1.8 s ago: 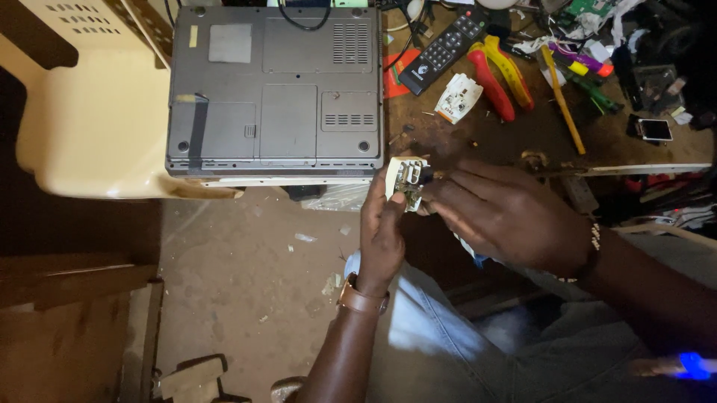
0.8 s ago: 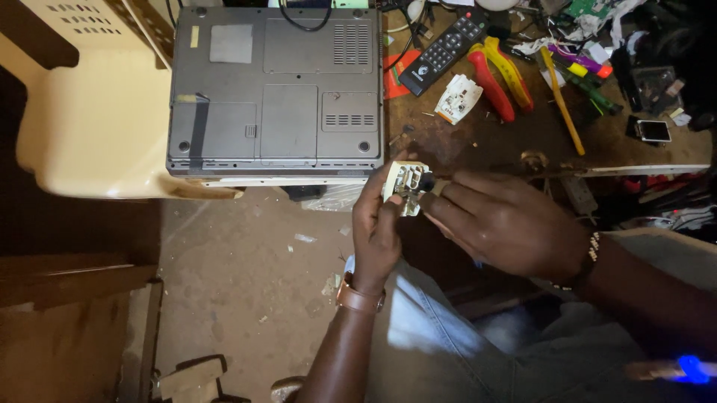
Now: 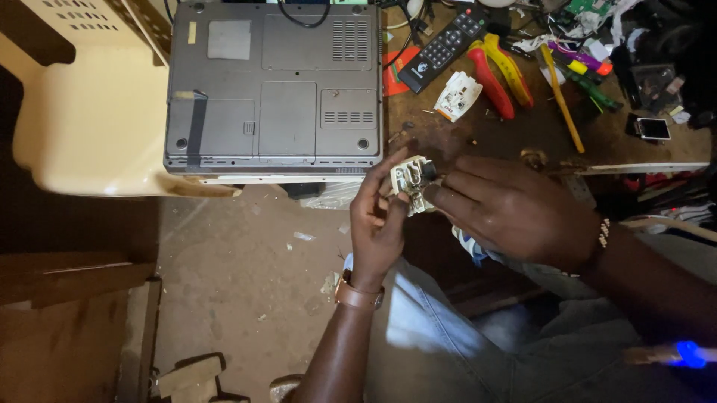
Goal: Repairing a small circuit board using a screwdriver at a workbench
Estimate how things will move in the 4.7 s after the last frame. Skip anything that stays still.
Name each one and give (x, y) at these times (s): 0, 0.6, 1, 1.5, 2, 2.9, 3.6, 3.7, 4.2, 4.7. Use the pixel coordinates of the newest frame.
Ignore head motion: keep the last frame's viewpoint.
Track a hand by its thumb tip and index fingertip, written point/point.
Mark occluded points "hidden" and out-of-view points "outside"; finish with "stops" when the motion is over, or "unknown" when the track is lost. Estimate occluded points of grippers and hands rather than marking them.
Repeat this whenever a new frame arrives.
open white plug adapter with exposed circuitry: (412, 182) (411, 182) (410, 180) (411, 182) (410, 182) (401, 177) (389, 175) (391, 176) (395, 178) (397, 179)
left hand: (406, 193)/(403, 154) (401, 192)/(400, 161) (400, 194)/(401, 159) (397, 194)/(403, 160) (394, 195)/(402, 164) (391, 192)/(390, 157) (379, 185)/(371, 155) (382, 188)/(375, 157) (386, 192)/(381, 157) (391, 193)/(385, 162)
right hand: (441, 214)/(426, 191) (441, 217)/(425, 195) (434, 213)/(418, 191) (435, 213)/(426, 194) (436, 215)/(423, 195) (428, 221)/(408, 194) (421, 208)/(421, 206) (422, 211)/(417, 203) (404, 207)/(412, 197) (408, 199)/(415, 189)

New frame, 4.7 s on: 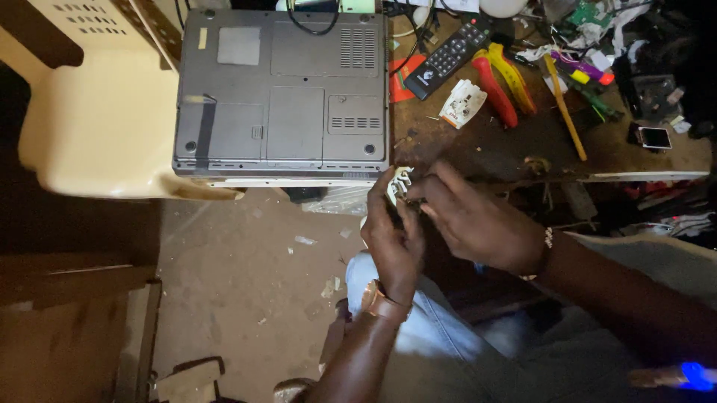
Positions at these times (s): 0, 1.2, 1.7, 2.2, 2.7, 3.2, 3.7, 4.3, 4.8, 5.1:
open white plug adapter with exposed circuitry: (401, 187) (393, 187) (392, 185) (394, 188) (414, 189) (421, 186) (417, 185) (411, 186) (416, 192) (417, 193)
small dark-handled screwdriver: hidden hidden hidden hidden hidden (461, 177) (461, 177) (458, 157) (456, 173) (454, 174)
left hand: (395, 200)/(389, 170) (386, 204)/(383, 170) (388, 199)/(378, 168) (386, 202)/(381, 170) (401, 191)/(395, 157) (408, 191)/(404, 150) (407, 196)/(393, 151) (423, 204)/(389, 158) (440, 198)/(399, 148) (435, 205)/(397, 153)
right hand: (412, 206)/(419, 197) (406, 217)/(407, 207) (409, 218)/(409, 210) (407, 212)/(418, 206) (453, 200)/(436, 171) (464, 189)/(445, 164) (459, 190)/(441, 154) (468, 172)/(438, 149) (437, 184)/(426, 166) (434, 182)/(423, 160)

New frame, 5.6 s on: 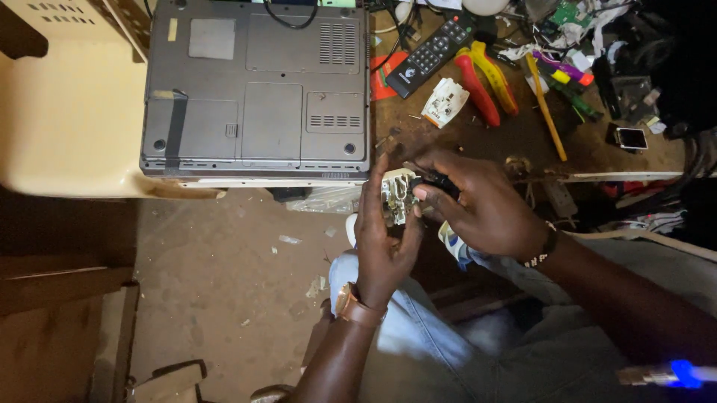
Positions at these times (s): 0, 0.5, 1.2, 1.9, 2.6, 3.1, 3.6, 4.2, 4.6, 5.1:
open white plug adapter with exposed circuitry: (399, 196) (400, 197) (389, 188) (385, 186) (385, 184) (389, 184) (388, 186) (387, 186) (389, 180) (391, 189)
small dark-handled screwdriver: (434, 179) (434, 178) (435, 177) (408, 200) hidden hidden hidden hidden hidden (417, 190)
left hand: (414, 208)/(381, 158) (412, 208)/(379, 158) (383, 204)/(385, 147) (385, 208)/(383, 154) (380, 209)/(385, 149) (385, 218)/(381, 143) (393, 228)/(380, 150) (387, 220)/(377, 149) (381, 192)/(380, 138) (374, 191)/(391, 146)
right hand: (418, 184)/(406, 171) (417, 180)/(403, 167) (441, 197)/(430, 175) (412, 213)/(397, 193) (410, 206)/(411, 199) (417, 204)/(396, 182) (416, 196)/(404, 180) (415, 205)/(401, 187) (419, 202)/(405, 179) (420, 193)/(397, 180)

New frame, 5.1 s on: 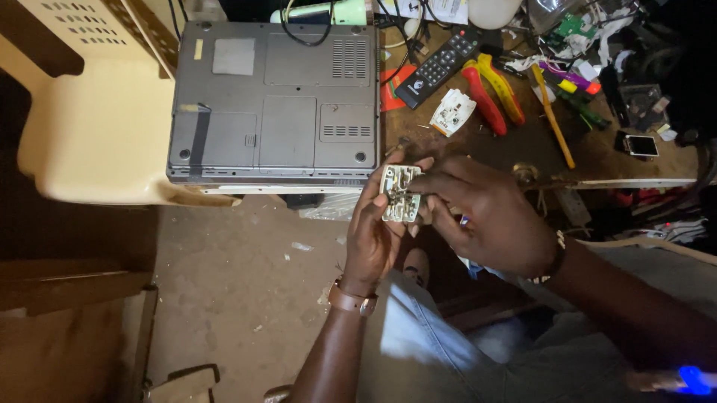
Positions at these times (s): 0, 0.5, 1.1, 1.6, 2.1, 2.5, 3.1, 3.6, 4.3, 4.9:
small dark-handled screwdriver: (423, 194) (436, 187) (431, 176) (427, 174) hidden hidden hidden hidden hidden (421, 205)
left hand: (384, 195)/(400, 153) (379, 198)/(397, 158) (400, 208)/(405, 163) (398, 206)/(405, 160) (387, 204)/(391, 151) (388, 203)/(392, 157) (383, 205)/(383, 155) (381, 206)/(388, 156) (382, 203)/(386, 163) (381, 209)/(385, 175)
right hand: (427, 196)/(405, 184) (412, 200)/(420, 178) (412, 200)/(408, 169) (403, 203)/(404, 175) (451, 201)/(410, 160) (423, 213)/(423, 203) (417, 219)/(415, 209) (413, 224)/(405, 205) (418, 226)/(421, 218) (404, 222)/(420, 197)

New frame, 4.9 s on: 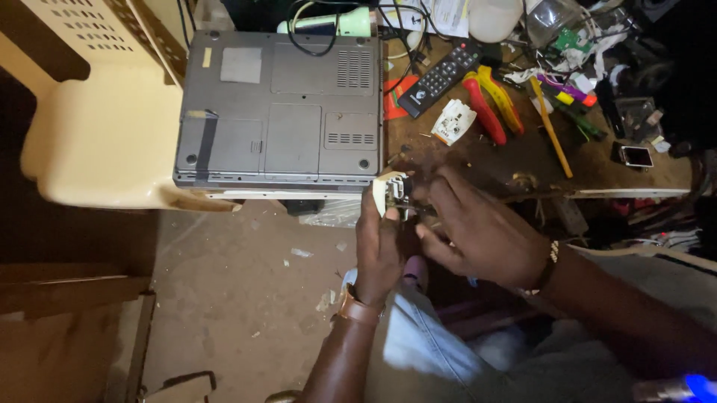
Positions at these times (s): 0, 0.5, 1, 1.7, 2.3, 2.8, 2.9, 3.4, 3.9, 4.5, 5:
small dark-handled screwdriver: (423, 210) (407, 210) (413, 207) (420, 206) (417, 208) (414, 210) (413, 210) hidden hidden (416, 211) (431, 212)
right hand: (407, 227)/(422, 202) (403, 221)/(422, 210) (411, 210)/(425, 202) (410, 212)/(419, 194) (431, 211)/(432, 183) (409, 220)/(416, 199) (406, 218)/(418, 204) (419, 220)/(418, 207) (404, 210)/(409, 197) (413, 217)/(413, 202) (416, 215)/(414, 197)

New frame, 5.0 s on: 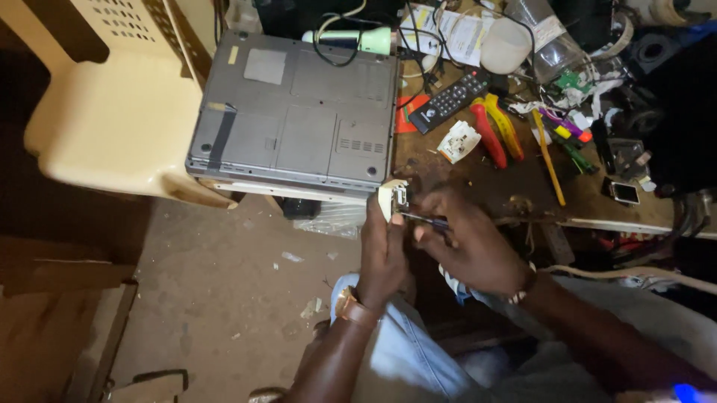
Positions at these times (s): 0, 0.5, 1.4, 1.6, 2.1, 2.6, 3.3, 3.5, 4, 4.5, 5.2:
open white plug adapter with exposed circuitry: (394, 200) (410, 206) (400, 204) (405, 205) (398, 205) (401, 205) (402, 206) (401, 206) (406, 203) stops
small dark-handled screwdriver: (432, 222) hidden hidden hidden (444, 207) (437, 221) (429, 225) (428, 225) hidden hidden hidden
left hand: (394, 214)/(393, 182) (403, 218)/(407, 180) (393, 217)/(397, 181) (400, 216)/(401, 182) (381, 203)/(405, 176) (389, 206)/(409, 173) (391, 210)/(410, 171) (391, 211)/(411, 173) (403, 211)/(410, 172) (404, 212)/(406, 171) (397, 206)/(410, 166)
right hand: (418, 223)/(418, 207) (417, 232)/(425, 219) (419, 235)/(426, 223) (425, 227)/(434, 223) (443, 213)/(425, 193) (436, 234)/(417, 210) (428, 233)/(411, 211) (429, 234)/(410, 213) (412, 236)/(423, 229) (417, 219)/(427, 220) (424, 226)/(421, 205)

